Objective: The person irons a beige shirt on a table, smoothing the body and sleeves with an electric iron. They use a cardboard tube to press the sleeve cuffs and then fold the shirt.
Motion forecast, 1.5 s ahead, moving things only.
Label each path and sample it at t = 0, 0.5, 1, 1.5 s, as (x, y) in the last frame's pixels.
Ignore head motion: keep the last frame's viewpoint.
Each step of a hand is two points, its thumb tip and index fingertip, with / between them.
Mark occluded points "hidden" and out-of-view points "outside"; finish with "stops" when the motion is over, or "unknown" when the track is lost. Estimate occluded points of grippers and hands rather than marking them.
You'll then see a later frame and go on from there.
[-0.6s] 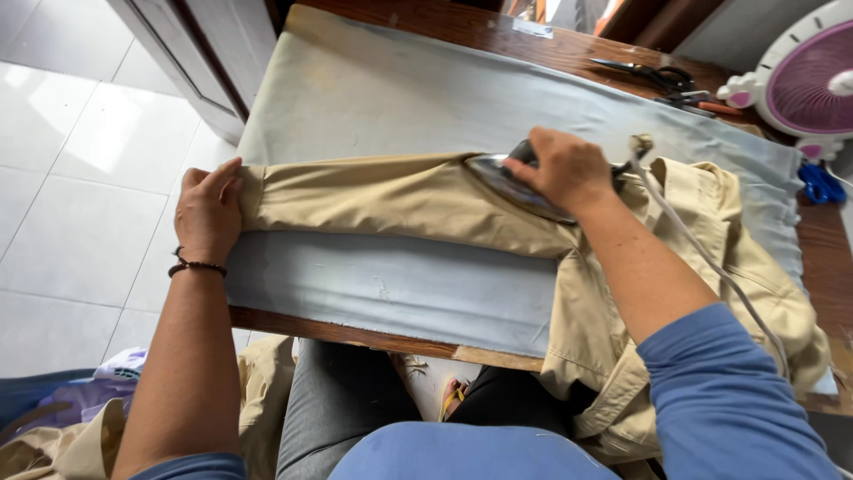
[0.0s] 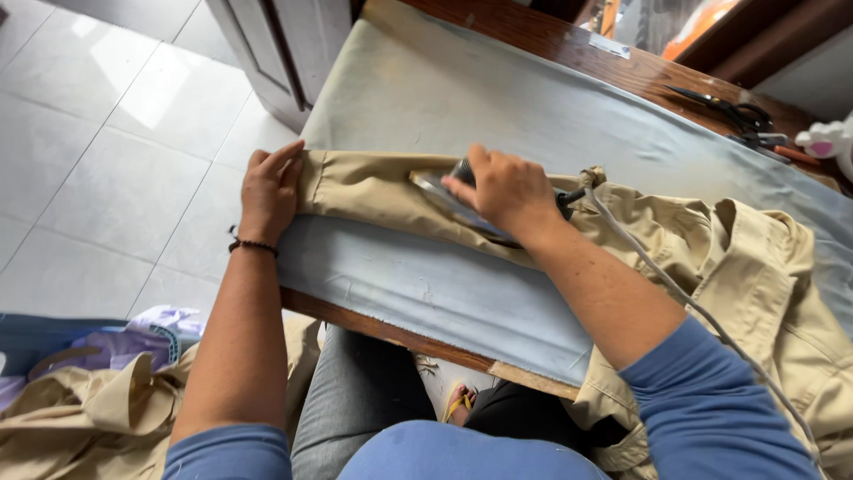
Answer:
electric iron: (476, 203) (453, 207) (406, 190) (404, 191)
left hand: (298, 161)/(299, 141) (297, 160)/(298, 141) (298, 162)/(299, 144) (300, 165)/(295, 161)
right hand: (448, 184)/(480, 170) (418, 187)/(453, 177) (369, 153)/(407, 142) (374, 169)/(412, 154)

